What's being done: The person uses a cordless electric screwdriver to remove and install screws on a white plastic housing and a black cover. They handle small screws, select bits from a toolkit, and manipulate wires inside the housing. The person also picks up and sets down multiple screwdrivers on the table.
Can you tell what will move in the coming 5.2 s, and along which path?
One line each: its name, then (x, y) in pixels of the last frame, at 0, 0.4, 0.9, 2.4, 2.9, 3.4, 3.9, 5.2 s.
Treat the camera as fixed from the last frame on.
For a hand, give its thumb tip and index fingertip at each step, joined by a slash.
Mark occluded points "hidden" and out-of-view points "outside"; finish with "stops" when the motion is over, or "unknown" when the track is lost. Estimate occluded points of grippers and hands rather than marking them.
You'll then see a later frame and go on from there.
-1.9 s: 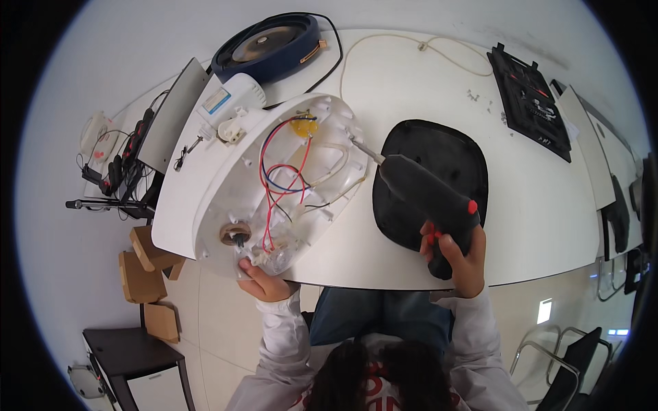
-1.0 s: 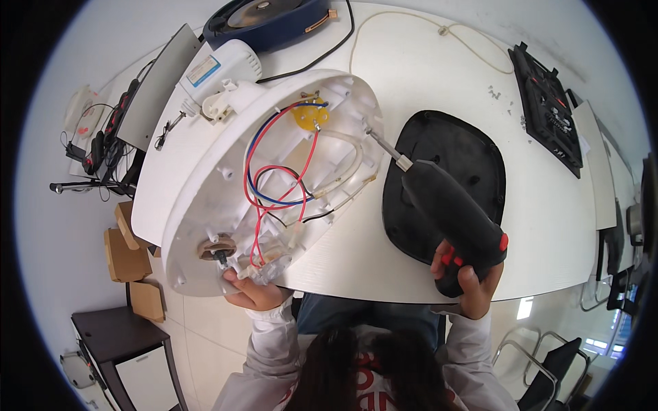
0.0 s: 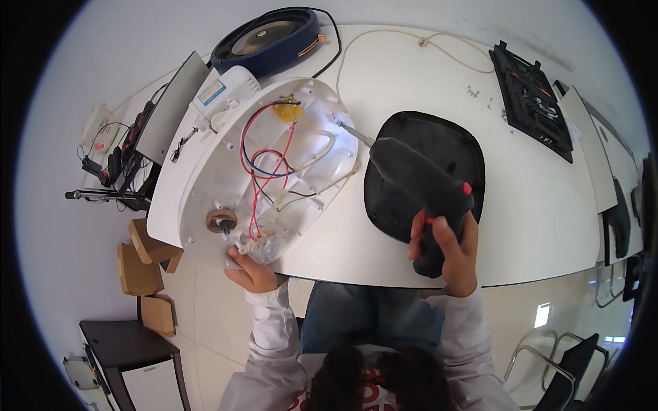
black and red cordless screwdriver: (428, 183) (431, 180) (436, 170) (440, 174) (460, 180) (449, 218) (423, 249) (461, 213)
long metal screwdriver bit: (353, 132) (355, 131) (359, 124) (371, 131) (398, 133) (376, 170) (348, 197) (469, 155)
right hand: (437, 217)/(428, 202) (441, 215)/(431, 195) (457, 195)/(440, 185) (459, 202)/(444, 191) (473, 209)/(460, 197) (460, 256)/(451, 229) (429, 293)/(430, 250) (366, 180)/(372, 168)

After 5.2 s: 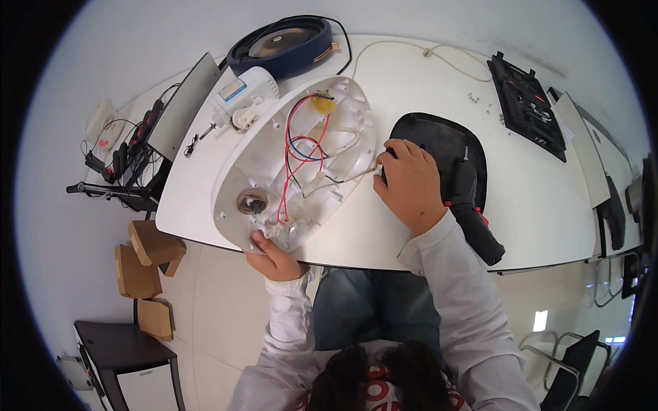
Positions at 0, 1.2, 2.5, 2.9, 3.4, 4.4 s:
left hand: (255, 233)/(249, 219) (254, 237)/(252, 225) (256, 237)/(244, 222) (253, 234)/(244, 222) (256, 232)/(246, 218) (432, 278)/(441, 255)
right hand: (380, 176)/(385, 164) (529, 174)/(532, 173) (509, 138)/(519, 147) (507, 132)/(514, 141) (484, 154)/(478, 151) (487, 167)/(477, 163)

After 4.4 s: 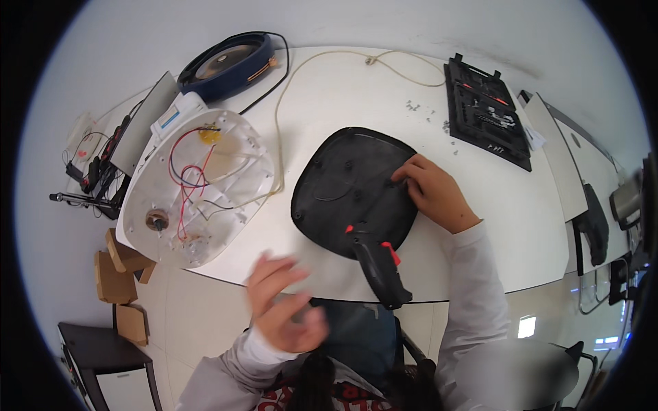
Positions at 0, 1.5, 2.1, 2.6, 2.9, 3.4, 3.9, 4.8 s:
black and red cordless screwdriver: (372, 236) (370, 229) (328, 231) (306, 223) (302, 204) hidden hidden hidden
long metal screwdriver bit: hidden (404, 171) (389, 189) (395, 187) stops
left hand: (310, 308)/(300, 289) (348, 226)/(347, 210) (299, 234)/(311, 214) (275, 225)/(313, 234) (277, 245)/(323, 204) (268, 274)/(321, 193) (274, 256)/(316, 194) (286, 217)/(320, 191)
right hand: (415, 182)/(402, 178) (418, 172)/(414, 169) (401, 190)/(392, 180) (538, 136)/(537, 129) (522, 128)/(520, 122) (506, 122)/(498, 117) (505, 128)/(502, 121) (504, 125)/(503, 122)

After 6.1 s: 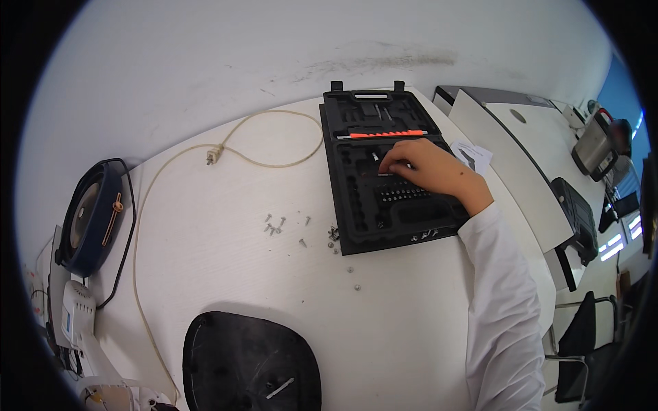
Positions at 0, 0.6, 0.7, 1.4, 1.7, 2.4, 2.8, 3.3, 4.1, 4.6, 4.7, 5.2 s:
small chrome socket: hidden hidden hidden hidden (428, 171) (432, 145) (435, 142) (418, 155) (418, 155) hidden hidden hidden
right hand: (394, 168)/(388, 169) (442, 127)/(431, 129) (445, 137)/(437, 138) (441, 180)/(434, 166) (435, 182)/(431, 163) (431, 150)/(425, 149) (432, 149)/(430, 145) (431, 154)/(429, 144) (437, 161)/(425, 133) (423, 141)/(412, 122) (412, 146)/(405, 128) (410, 151)/(406, 134)

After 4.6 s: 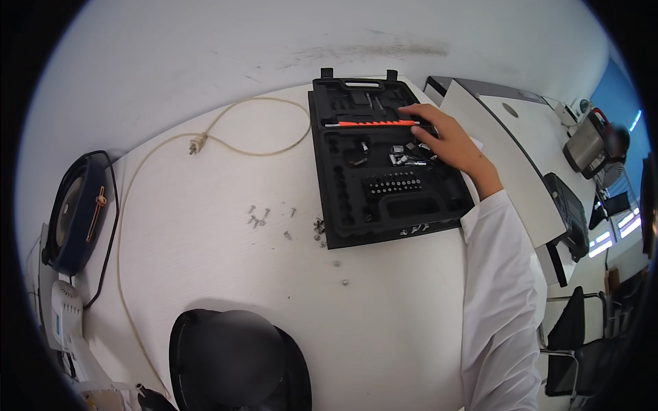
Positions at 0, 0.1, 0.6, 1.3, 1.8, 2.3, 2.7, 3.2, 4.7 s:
black and red cordless screwdriver: (154, 402) (154, 400) (156, 402) (239, 405) (243, 353) (295, 362) (377, 361) (396, 359) (384, 349)
long metal screwdriver bit: (270, 388) (270, 388) (270, 388) (270, 388) (270, 388) (270, 388) (270, 388) (270, 388) (385, 292)
left hand: outside outside outside outside outside/(207, 389) outside/(235, 405) outside outside outside
right hand: (415, 131)/(404, 111) (404, 136)/(397, 117) (401, 141)/(397, 124) (440, 78)/(432, 63) outside outside outside outside/(402, 404) (399, 286)/(394, 279)

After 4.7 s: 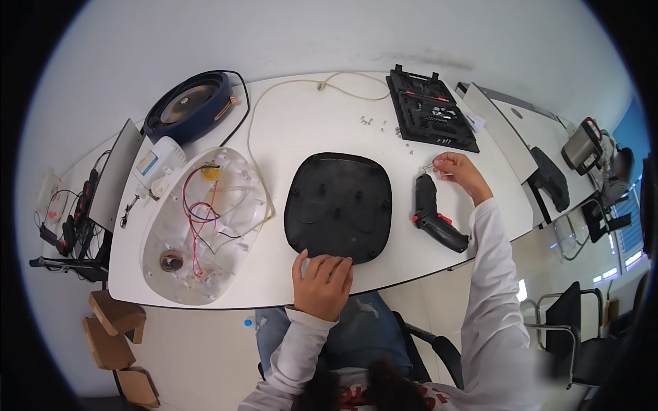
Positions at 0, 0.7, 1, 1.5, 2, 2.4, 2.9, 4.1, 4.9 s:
left hand: (347, 269)/(348, 261) (347, 270)/(348, 263) (346, 271)/(347, 260) (450, 260)/(457, 233) (460, 247)/(457, 229) (455, 242)/(461, 227) (456, 243)/(458, 226) (452, 250)/(453, 227) (450, 262)/(455, 230)

